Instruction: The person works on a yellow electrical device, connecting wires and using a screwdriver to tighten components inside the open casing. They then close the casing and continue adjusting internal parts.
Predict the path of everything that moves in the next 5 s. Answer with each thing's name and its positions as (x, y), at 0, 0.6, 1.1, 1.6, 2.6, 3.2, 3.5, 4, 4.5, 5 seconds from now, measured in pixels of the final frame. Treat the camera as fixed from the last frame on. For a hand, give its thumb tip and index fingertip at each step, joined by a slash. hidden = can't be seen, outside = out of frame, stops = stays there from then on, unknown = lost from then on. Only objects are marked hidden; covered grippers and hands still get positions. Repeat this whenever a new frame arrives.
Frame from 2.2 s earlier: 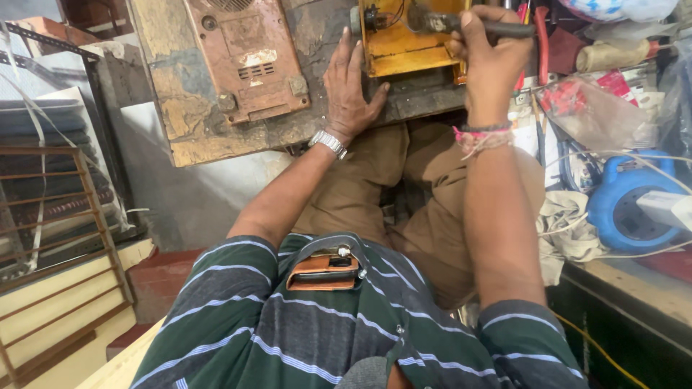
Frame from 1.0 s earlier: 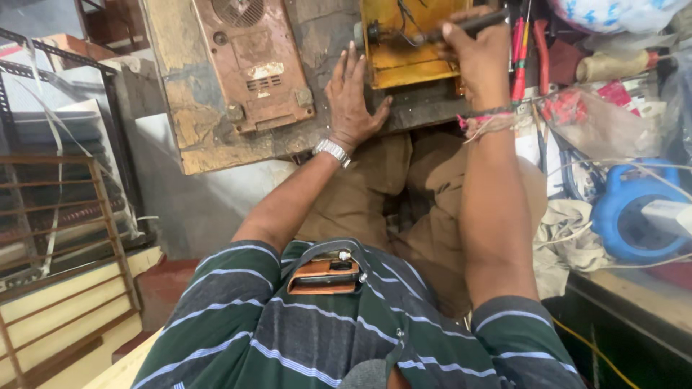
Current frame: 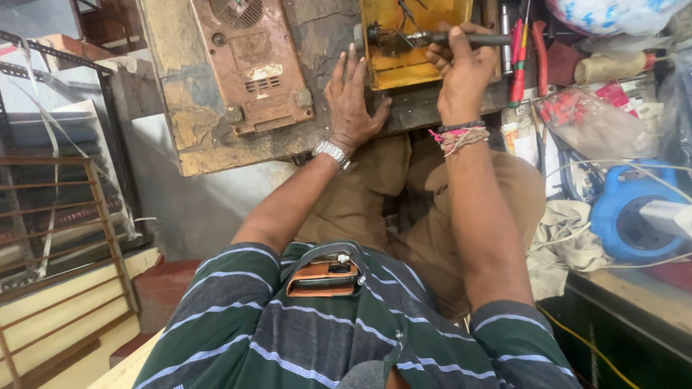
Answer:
black-handled cleaning brush: (443, 40) (443, 24) (508, 7) (438, 42) outside outside outside outside outside outside
right hand: (450, 34)/(457, 30) (454, 21)/(466, 12) (484, 4)/(492, 0) (422, 46)/(432, 30) outside outside outside outside outside outside

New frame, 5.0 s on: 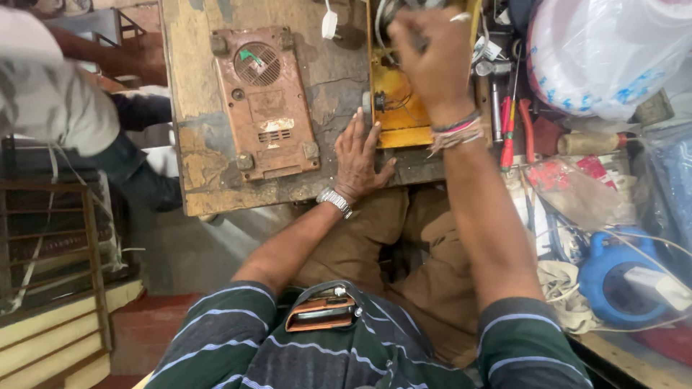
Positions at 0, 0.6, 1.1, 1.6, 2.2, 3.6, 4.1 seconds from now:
black-handled cleaning brush: (405, 26) (392, 39) (398, 30) (504, 13) (481, 19) (483, 36) (481, 34)
right hand: (405, 17)/(411, 15) (389, 26)/(397, 20) (392, 34)/(401, 13) outside/(488, 13) (465, 14)/(476, 10) (470, 56)/(477, 35) (482, 61)/(487, 36)

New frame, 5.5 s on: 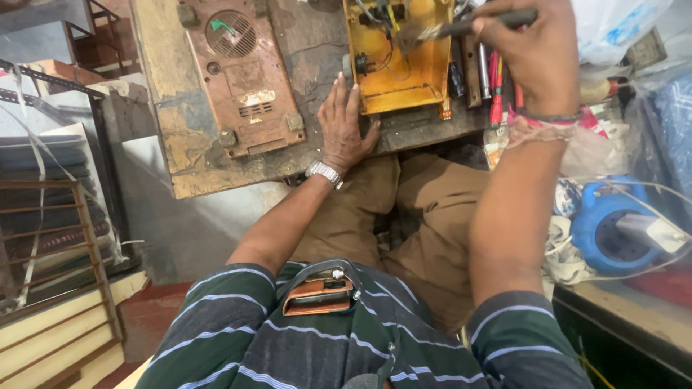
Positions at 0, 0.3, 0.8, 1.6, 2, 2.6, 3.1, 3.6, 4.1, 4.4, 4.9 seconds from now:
black-handled cleaning brush: (465, 26) (481, 25) (467, 35) outside (418, 2) outside (394, 1) (427, 31) outside outside (399, 17)
right hand: (486, 22)/(489, 7) (503, 16)/(515, 17) (525, 15)/(534, 21) outside outside outside (401, 16)/outside (439, 28)/(437, 20) outside outside (400, 8)/(404, 4)

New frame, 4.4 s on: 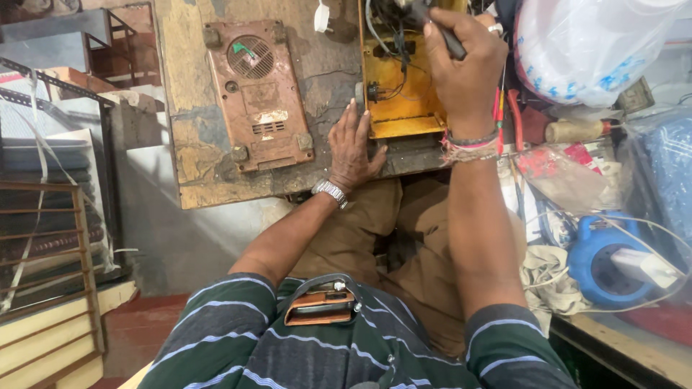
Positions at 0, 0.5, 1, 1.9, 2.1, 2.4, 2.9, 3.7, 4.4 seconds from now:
black-handled cleaning brush: (435, 27) (417, 52) (478, 29) (478, 23) (448, 26) (412, 59) (420, 28) (488, 21) (518, 24)
right hand: (424, 33)/(429, 20) (419, 45)/(423, 41) (471, 9)/(469, 8) (467, 12)/outside (437, 26)/(442, 12) (416, 54)/(419, 45) (427, 31)/(431, 13) (479, 9)/(482, 0) (494, 16)/(495, 8)

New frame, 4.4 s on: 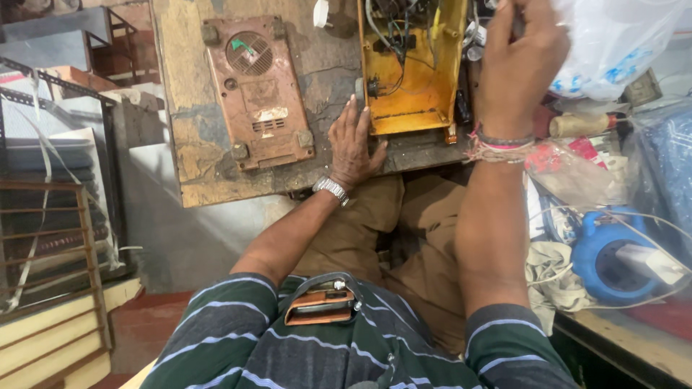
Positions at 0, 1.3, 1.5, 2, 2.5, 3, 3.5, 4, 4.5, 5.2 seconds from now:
black-handled cleaning brush: (517, 16) (463, 29) (435, 72) (457, 70) (582, 42) (529, 44) (530, 41) (538, 53) (518, 65) (491, 88)
right hand: (493, 9)/(493, 0) (459, 40)/(455, 32) (448, 63)/(450, 57) (463, 67)/(464, 63) (590, 50)/(580, 51) (531, 62)/(530, 51) (524, 72)/(522, 57) (525, 79)/(528, 67) (511, 87)/(514, 78) (474, 102)/(476, 93)

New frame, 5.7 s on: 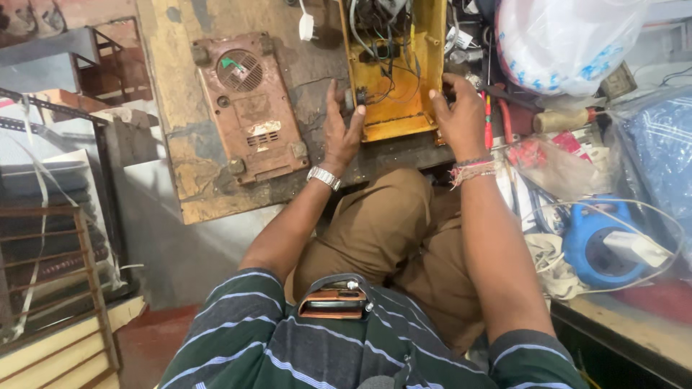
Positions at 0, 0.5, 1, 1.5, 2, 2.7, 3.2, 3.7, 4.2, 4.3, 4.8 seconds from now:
yellow appliance casing with motor and wires: (396, 58) (387, 59) (327, 76) (324, 53) (328, 50) (370, 69) (342, 82) (341, 80) (339, 80) (343, 81) (367, 82)
left hand: (363, 111)/(331, 83) (346, 108)/(325, 81) (195, 118)/(222, 85) (248, 100)/(268, 77) (295, 110)/(325, 95) (331, 134)/(331, 113) (324, 136)/(312, 130) (292, 126)/(245, 104) (287, 123)/(240, 97) (291, 126)/(246, 99) (301, 104)/(262, 66)
right hand: (434, 93)/(447, 77) (428, 91)/(438, 89) (342, 172)/(348, 150) (404, 105)/(413, 85) (317, 141)/(308, 127) (366, 161)/(378, 124) (446, 83)/(462, 66) (442, 74)/(433, 56) (434, 71)/(423, 68) (438, 74)/(430, 76) (434, 106)/(448, 107)

